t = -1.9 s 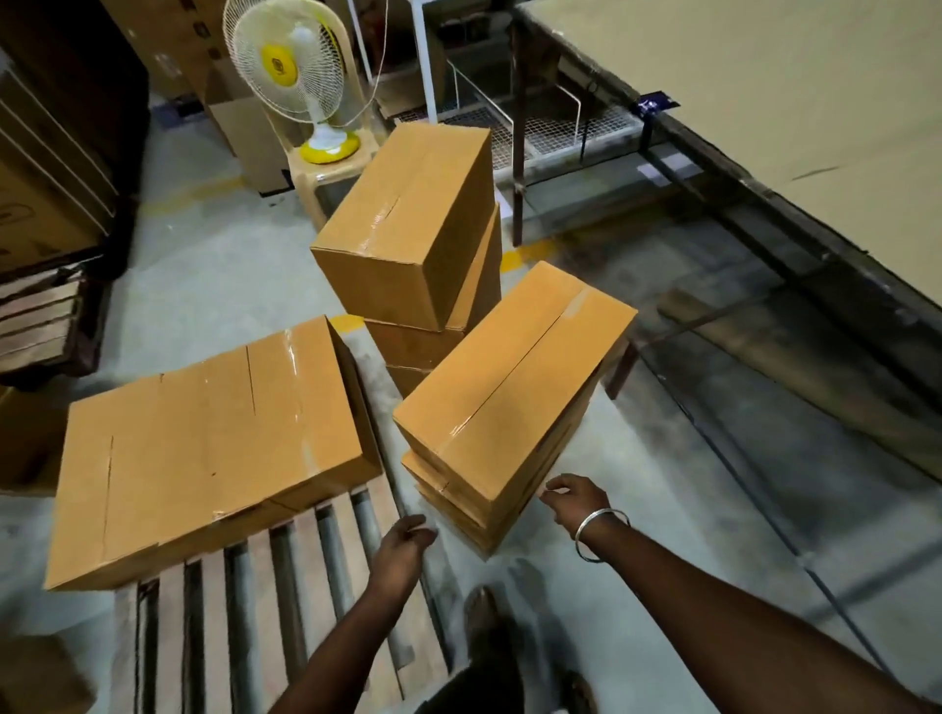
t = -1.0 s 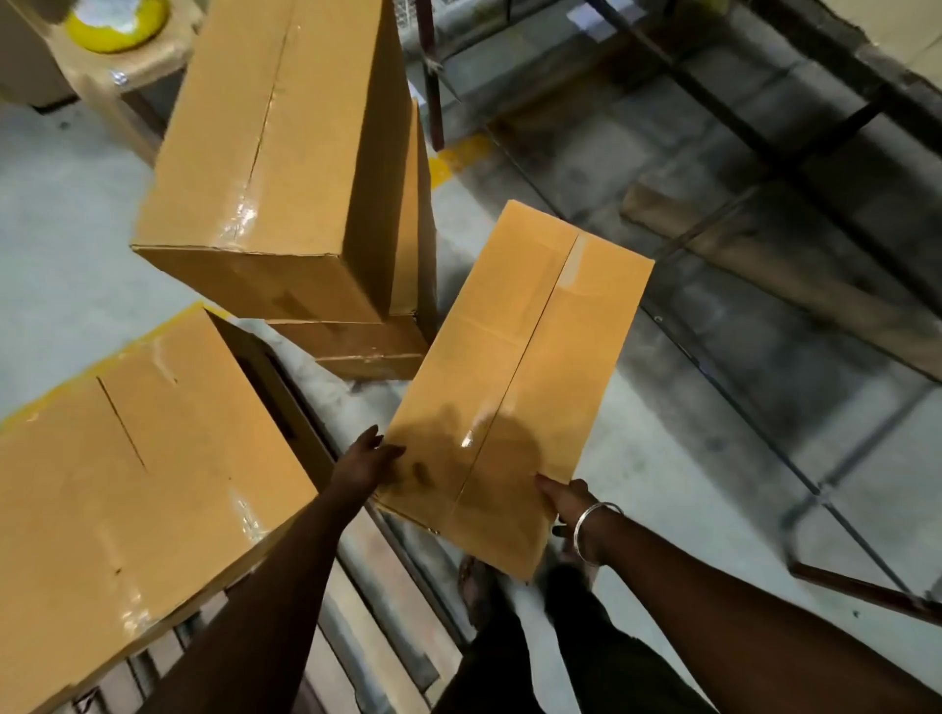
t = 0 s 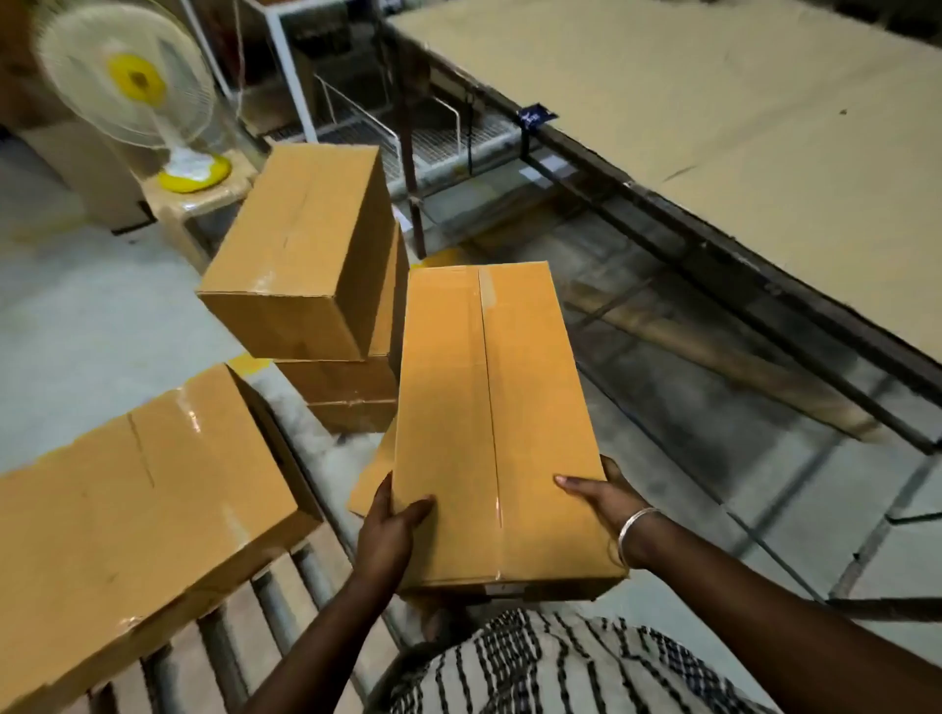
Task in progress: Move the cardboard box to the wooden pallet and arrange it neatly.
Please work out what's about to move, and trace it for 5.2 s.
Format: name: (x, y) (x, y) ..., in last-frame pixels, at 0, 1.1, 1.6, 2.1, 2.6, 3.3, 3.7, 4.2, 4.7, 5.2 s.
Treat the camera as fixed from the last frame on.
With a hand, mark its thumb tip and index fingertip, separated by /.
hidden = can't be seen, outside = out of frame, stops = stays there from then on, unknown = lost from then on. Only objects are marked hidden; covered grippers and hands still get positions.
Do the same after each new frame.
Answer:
taped cardboard box: (493, 427) outside outside outside outside outside outside outside outside outside
left hand: (428, 495)/(401, 474) outside outside outside outside outside outside outside outside outside
right hand: (551, 481)/(578, 460) outside outside outside outside outside outside outside outside outside

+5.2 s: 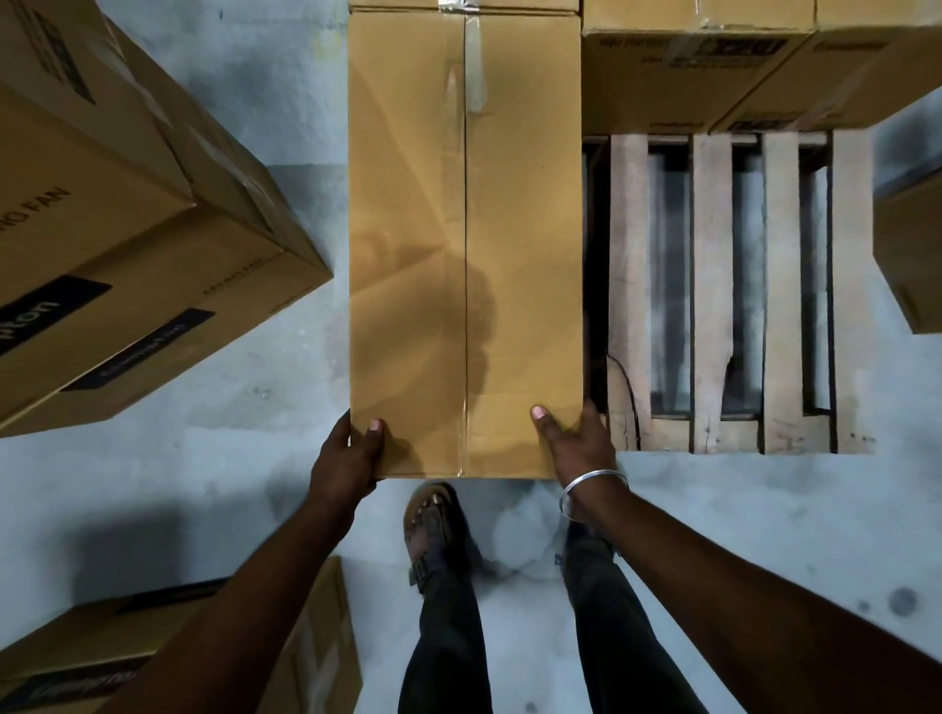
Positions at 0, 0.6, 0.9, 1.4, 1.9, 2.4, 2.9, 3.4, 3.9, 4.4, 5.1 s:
taped cardboard box: (465, 247) (419, 278) stops
left hand: (376, 417)/(362, 408) (359, 438)/(350, 417) (429, 569)/(409, 473) unknown
right hand: (536, 409)/(559, 396) (555, 456)/(578, 418) (761, 598)/(754, 524) unknown

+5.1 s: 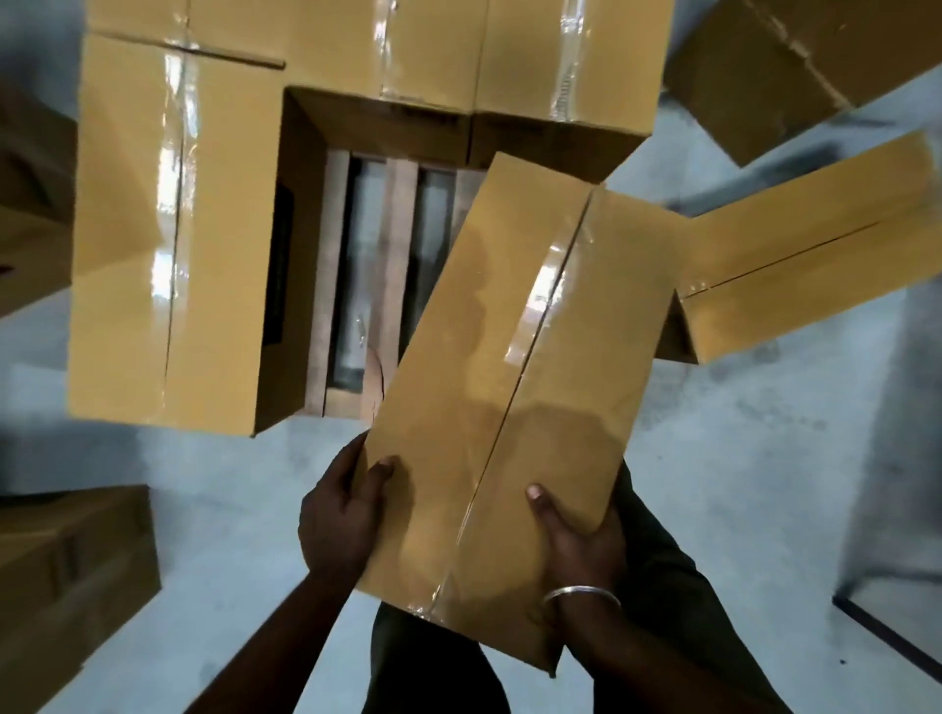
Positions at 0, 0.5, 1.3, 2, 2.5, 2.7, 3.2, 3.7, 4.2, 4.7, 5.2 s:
taped cardboard box: (518, 397) (395, 329) (395, 281) (409, 263) (410, 268) (410, 269) (412, 269) (410, 265) (406, 282) (395, 284) (392, 281)
left hand: (382, 456)/(370, 432) (287, 442)/(271, 426) (257, 386)/(237, 356) (269, 468)/(232, 373) (260, 465)/(243, 389) (258, 462)/(247, 397) (262, 468)/(250, 414) (295, 406)/(263, 385) (305, 282)/(280, 278) (306, 282)/(272, 270) (269, 334)/(240, 305)
right hand: (527, 484)/(585, 481) (415, 425)/(465, 398) (378, 449)/(394, 364) (370, 475)/(363, 389) (366, 471)/(355, 388) (372, 470)/(352, 390) (377, 468)/(350, 395) (365, 375)/(422, 308) (392, 317)/(448, 291) (390, 315)/(441, 285) (391, 316)/(441, 286)

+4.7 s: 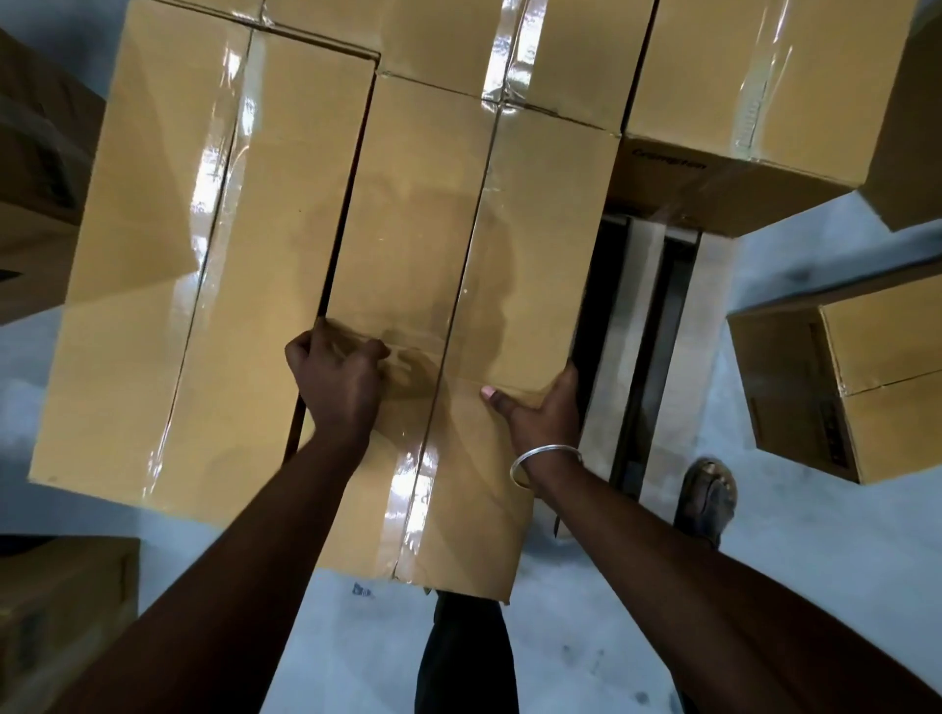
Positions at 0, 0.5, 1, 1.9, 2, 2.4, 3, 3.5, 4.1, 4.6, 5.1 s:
taped cardboard box: (453, 324) (449, 320) (410, 324) (363, 287) stops
taped cardboard box: (846, 375) (846, 375) (846, 375) outside outside (919, 381) (789, 447) (641, 429) (592, 345) stops
left hand: (381, 341)/(334, 317) (321, 404)/(287, 360) (414, 396)/(357, 355) (895, 351)/(861, 327) (901, 346)/(859, 321) outside/(910, 363) (837, 581)/(804, 546) (661, 603)/(618, 590) (611, 534)/(563, 495) (535, 550)/(518, 486) (571, 557)/(521, 495)
right hand: (480, 391)/(547, 355) (484, 393)/(548, 356) (549, 385)/(574, 361) outside outside outside outside (811, 631)/(826, 574) (726, 535)/(753, 491) (729, 537)/(698, 533) (705, 583)/(719, 578)

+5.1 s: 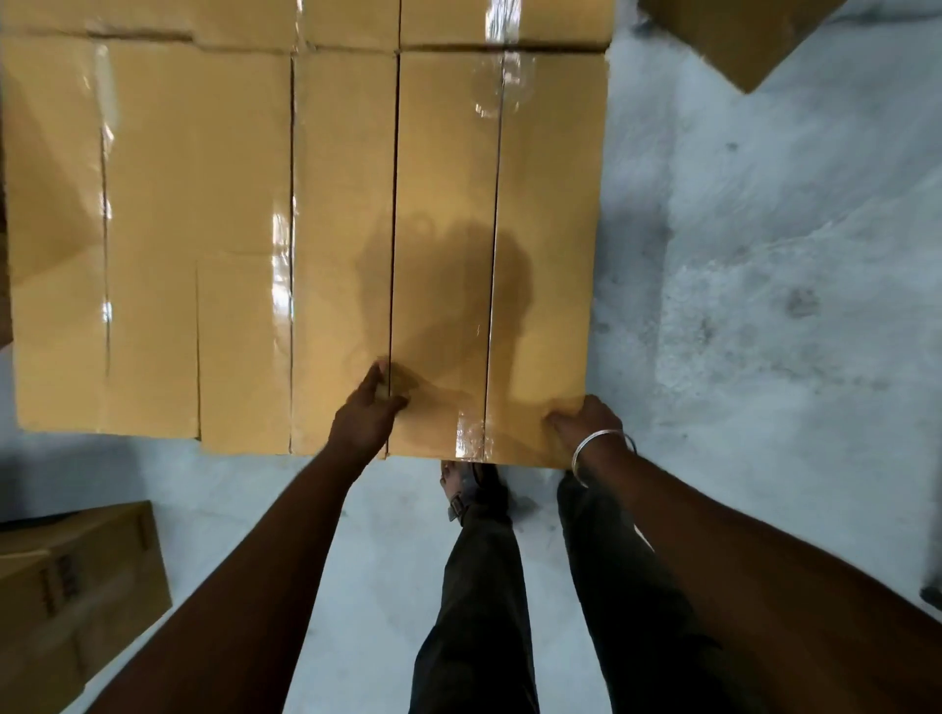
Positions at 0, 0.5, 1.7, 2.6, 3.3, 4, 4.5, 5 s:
taped cardboard box: (493, 258) (504, 211) stops
left hand: (407, 394)/(375, 363) (542, 572)/(488, 448) unknown
right hand: (542, 407)/(570, 409) (795, 499)/(797, 452) unknown

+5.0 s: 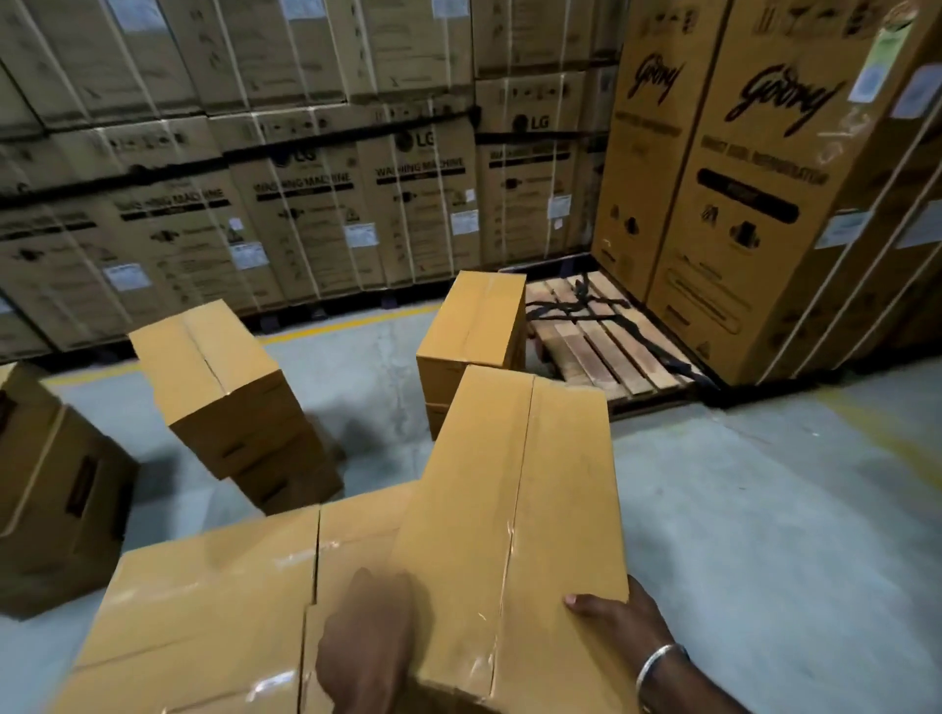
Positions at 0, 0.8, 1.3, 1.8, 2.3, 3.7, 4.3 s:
taped cardboard box: (515, 537) (575, 583) (501, 676) (434, 655) (512, 576) (480, 417) (416, 444)
left hand: (399, 566)/(383, 597) outside outside outside outside (515, 512)/(490, 552) (493, 478)/(460, 522)
right hand: (572, 606)/(589, 578) (586, 600)/(552, 560) (541, 639)/(511, 592) (478, 600)/(464, 573) (496, 559)/(465, 556) (475, 426)/(457, 424) (448, 431)/(423, 427)

